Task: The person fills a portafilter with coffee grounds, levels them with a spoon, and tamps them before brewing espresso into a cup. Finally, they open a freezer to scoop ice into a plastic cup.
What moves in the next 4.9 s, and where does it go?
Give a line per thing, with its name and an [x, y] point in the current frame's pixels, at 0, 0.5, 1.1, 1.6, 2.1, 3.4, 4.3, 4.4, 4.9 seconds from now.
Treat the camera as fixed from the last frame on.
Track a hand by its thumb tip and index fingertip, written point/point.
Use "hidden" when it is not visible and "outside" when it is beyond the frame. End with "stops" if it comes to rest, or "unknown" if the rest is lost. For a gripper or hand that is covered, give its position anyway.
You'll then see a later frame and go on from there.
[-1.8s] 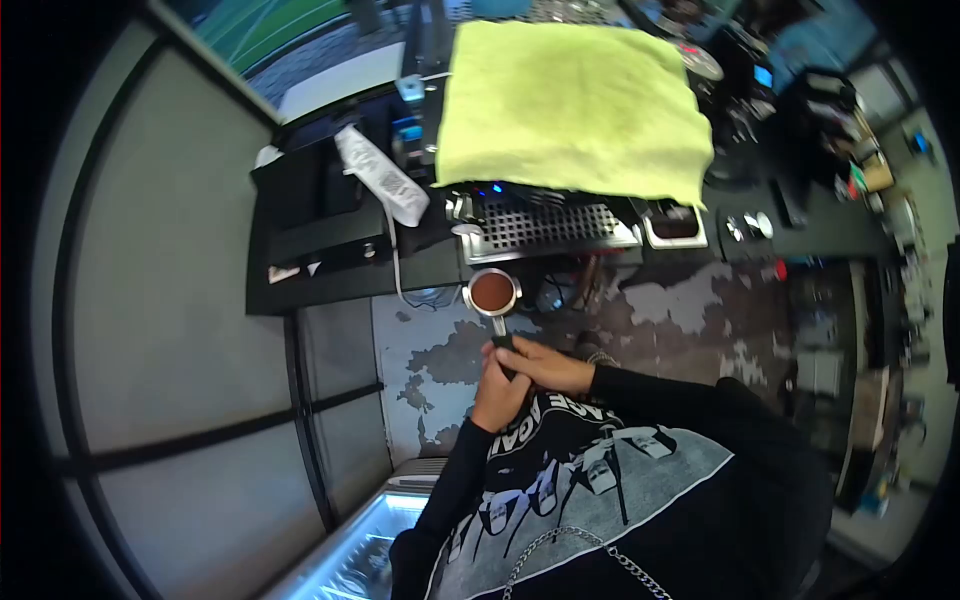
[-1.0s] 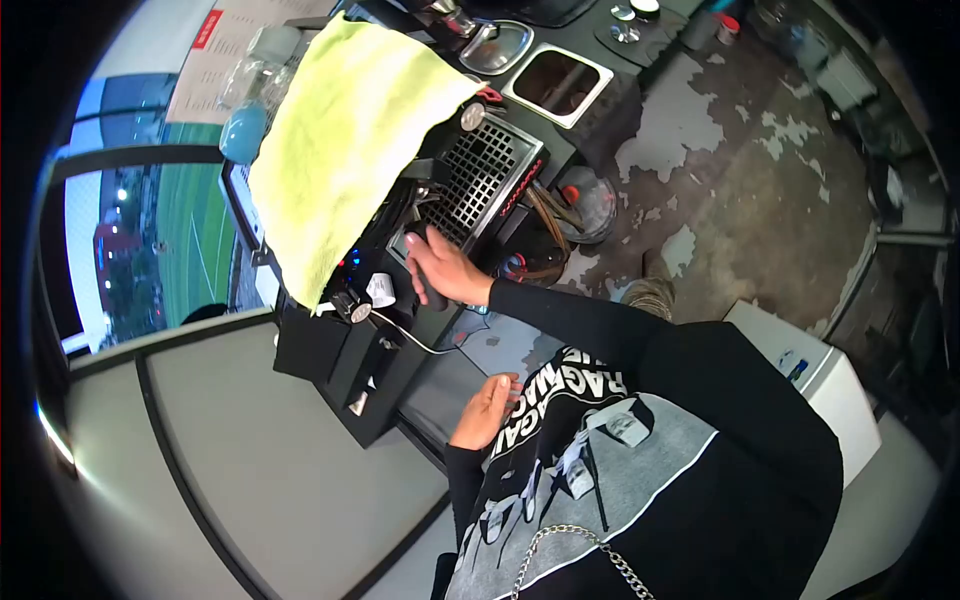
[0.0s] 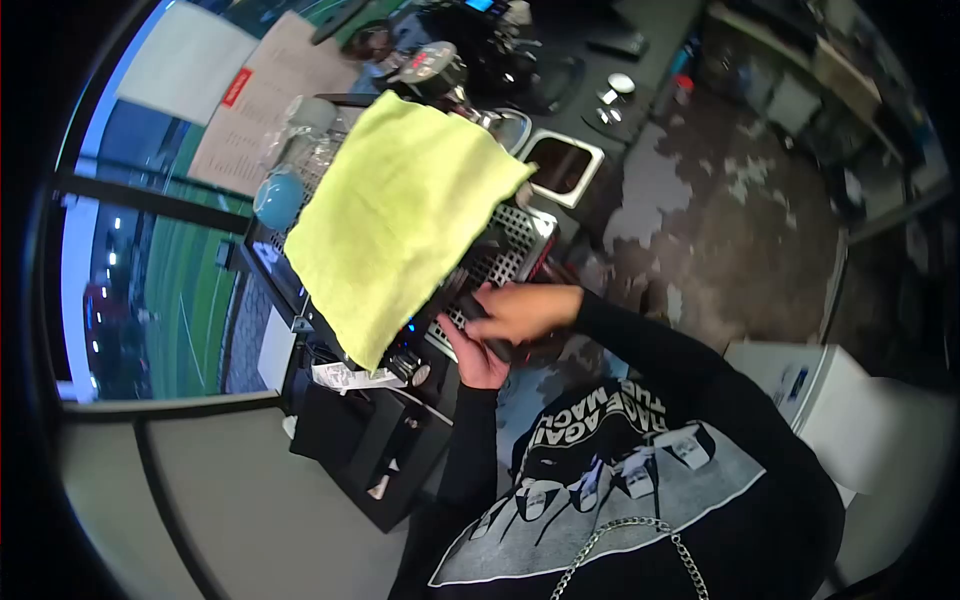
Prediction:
portafilter with black handle: [474, 312] [475, 331] [487, 321] [507, 326] [493, 329] hidden [483, 305] stops
left hand: [438, 317]/[486, 287] [468, 313]/[482, 322] [469, 306]/[493, 310] [455, 323]/[491, 314] [443, 338]/[461, 325] [619, 405]/[594, 339] [770, 133]/[755, 124] [757, 125]/[747, 120] [264, 174]/[226, 212]
right hand: [477, 336]/[487, 320] [435, 191]/[410, 169] [428, 203]/[404, 180] [428, 199]/[413, 180] [425, 194]/[416, 178] [438, 291]/[396, 264] [779, 122]/[745, 128] [757, 118]/[733, 125] [710, 103]/[708, 108]

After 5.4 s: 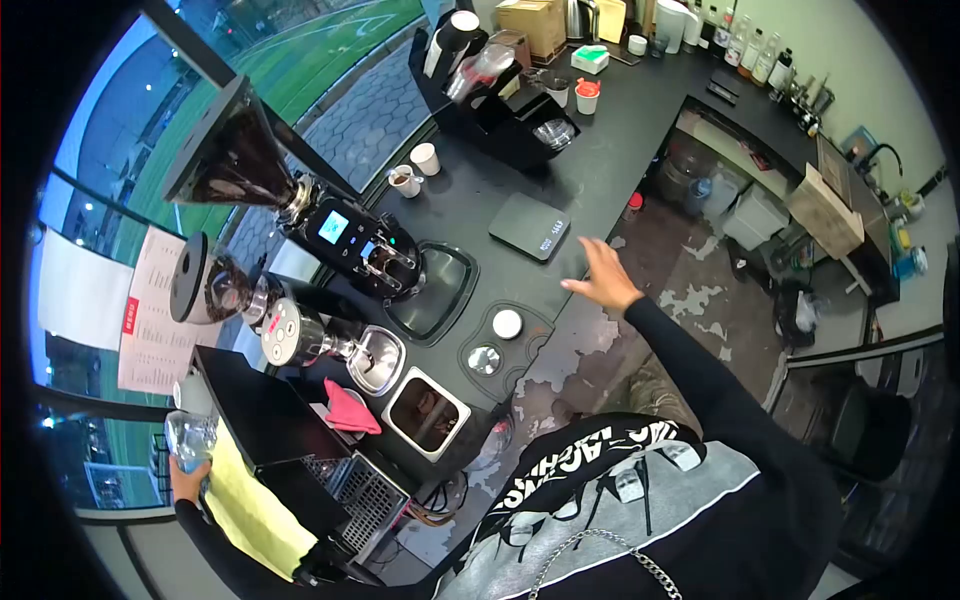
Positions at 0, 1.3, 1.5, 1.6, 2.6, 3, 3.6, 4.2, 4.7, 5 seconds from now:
blue ceramic cup: [187, 457] outside outside outside [347, 536] [348, 528] stops
black digital scale: [530, 226] [498, 463] [443, 530] [423, 538] [378, 521] [364, 525] stops
left hand: [205, 465]/[182, 446] outside outside outside [361, 534]/[332, 523] [363, 532]/[329, 514] [361, 532]/[339, 516] [388, 571]/[355, 566] stops
right hand: [567, 283]/[581, 239] [534, 491]/[495, 452] [481, 554]/[444, 516] [460, 563]/[424, 526] [381, 537]/[364, 516] [361, 545]/[359, 524] [404, 557]/[377, 542] [355, 587]/[333, 569] [360, 580]/[340, 565] [389, 555]/[375, 545]

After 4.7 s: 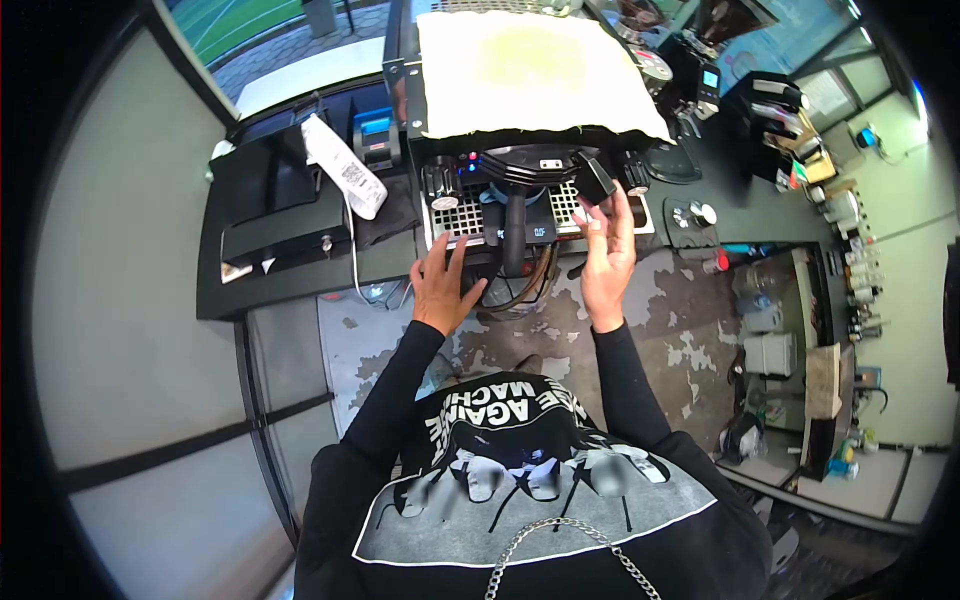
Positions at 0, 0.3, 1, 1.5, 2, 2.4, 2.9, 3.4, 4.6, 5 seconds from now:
black espresso machine brew lever: [591, 177] [596, 177] [596, 177] [596, 177] [596, 177] [596, 177] [596, 177] [596, 177] [511, 185] [510, 181]
left hand: [484, 283]/[466, 237] [487, 275]/[478, 233] [476, 284]/[474, 239] [480, 283]/[478, 240] [486, 277]/[473, 236] [484, 278]/[471, 237] [490, 273]/[476, 236] [480, 279]/[475, 234] [491, 282]/[488, 232] [496, 286]/[487, 232]
right hand: [595, 222]/[614, 186] [555, 251]/[574, 225] [547, 269]/[553, 230] [551, 271]/[557, 231] [555, 268]/[562, 231] [556, 267]/[558, 231] [553, 267]/[556, 229] [619, 234]/[615, 222] [613, 250]/[552, 198] [639, 294]/[613, 255]

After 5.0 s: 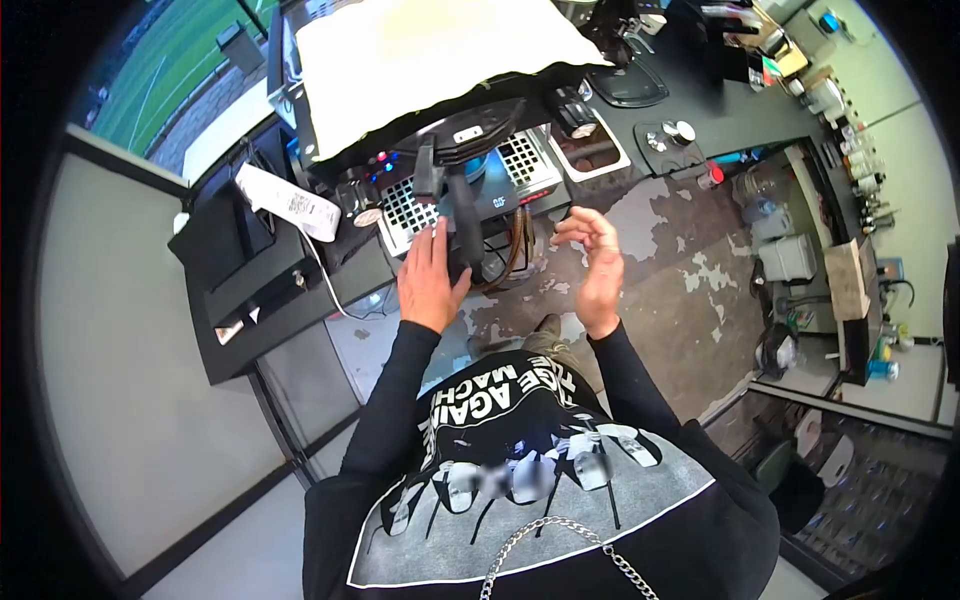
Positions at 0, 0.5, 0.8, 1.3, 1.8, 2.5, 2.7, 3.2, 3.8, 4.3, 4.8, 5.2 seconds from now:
left hand: [468, 273]/[439, 221] [384, 274]/[313, 260] [431, 250]/[355, 235] [442, 181]/[429, 160] [438, 176]/[430, 164] [439, 176]/[427, 162] [440, 174]/[428, 159] [443, 173]/[427, 161] [439, 174]/[422, 164] [442, 173]/[424, 162] [440, 175]/[421, 161] [440, 181]/[421, 161]
right hand: [613, 249]/[575, 211] [630, 218]/[606, 199] [652, 136]/[642, 117] [525, 30]/outside [597, 56]/[598, 40] [523, 211]/[537, 187] [576, 137]/[575, 131] [554, 111]/[579, 147] [561, 113]/[568, 147] [559, 109]/[577, 149] [559, 111]/[577, 145] [556, 112]/[573, 136]

